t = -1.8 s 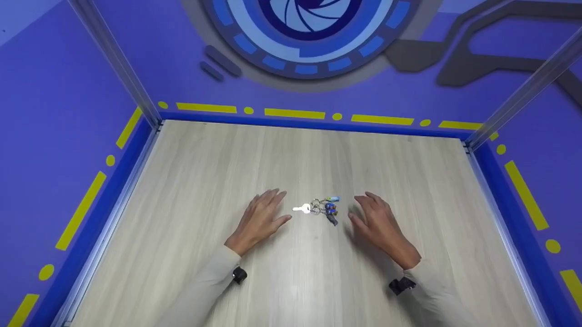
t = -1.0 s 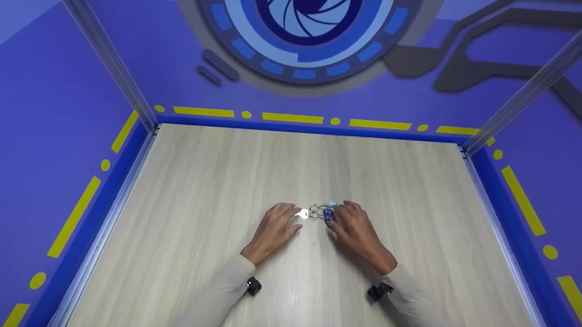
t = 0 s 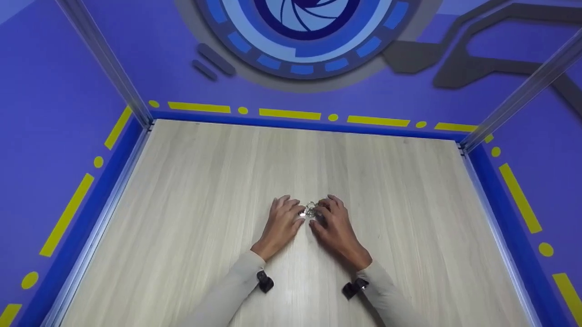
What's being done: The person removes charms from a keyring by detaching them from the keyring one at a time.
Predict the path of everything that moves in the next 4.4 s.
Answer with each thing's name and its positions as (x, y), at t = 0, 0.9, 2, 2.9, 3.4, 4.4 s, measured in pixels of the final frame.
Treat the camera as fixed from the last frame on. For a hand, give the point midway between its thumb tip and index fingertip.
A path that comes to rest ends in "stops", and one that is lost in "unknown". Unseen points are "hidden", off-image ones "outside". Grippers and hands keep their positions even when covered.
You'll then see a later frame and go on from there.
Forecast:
right hand: (316, 219) (314, 219) (320, 216) (322, 216) (322, 216) (326, 212)

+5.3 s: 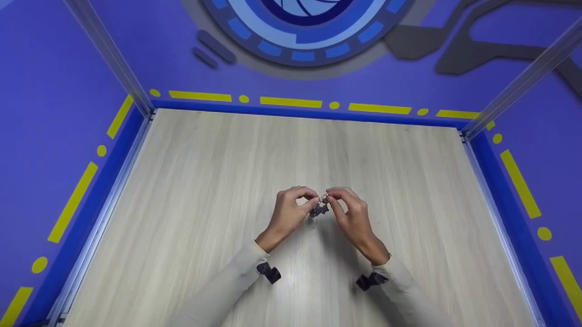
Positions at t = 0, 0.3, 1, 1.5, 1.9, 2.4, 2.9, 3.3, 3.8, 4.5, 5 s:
keyring with silver key and blue charms: (319, 207) (318, 207) (321, 211) (321, 212) (321, 213) (319, 213) (318, 214) (319, 215) (321, 218) stops
left hand: (322, 202) (321, 201) (322, 206) (324, 208) (324, 208) (323, 209) (321, 208) (321, 211) (324, 215) stops
right hand: (330, 198) (331, 200) (332, 201) (330, 206) (331, 208) (332, 208) (333, 209) (331, 212) (332, 215) stops

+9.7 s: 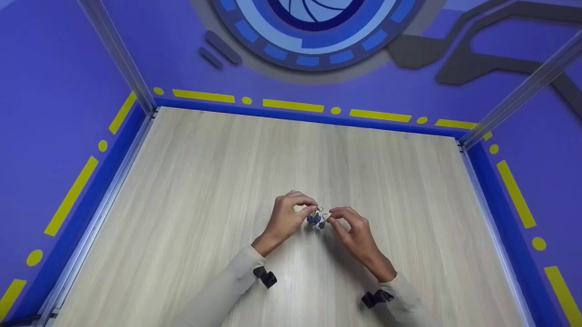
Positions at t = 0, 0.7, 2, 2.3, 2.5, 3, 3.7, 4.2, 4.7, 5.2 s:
green and light blue charm with ring: (323, 222) (324, 215) (323, 210) stops
right hand: (332, 222) (334, 211) (331, 199) (331, 200) (331, 201) (329, 210) (322, 218) (317, 217) (321, 218) (326, 215)

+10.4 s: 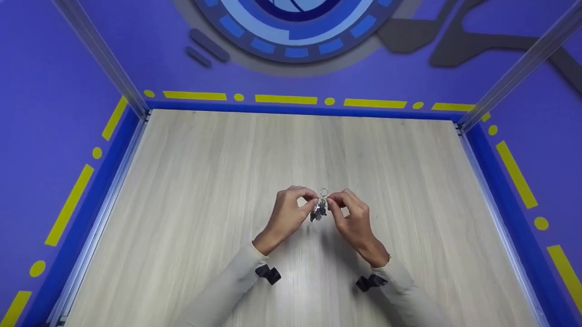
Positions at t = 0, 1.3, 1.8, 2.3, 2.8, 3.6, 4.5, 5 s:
right hand: (330, 203) (337, 195) (334, 195) (332, 197) (341, 196) (334, 198) stops

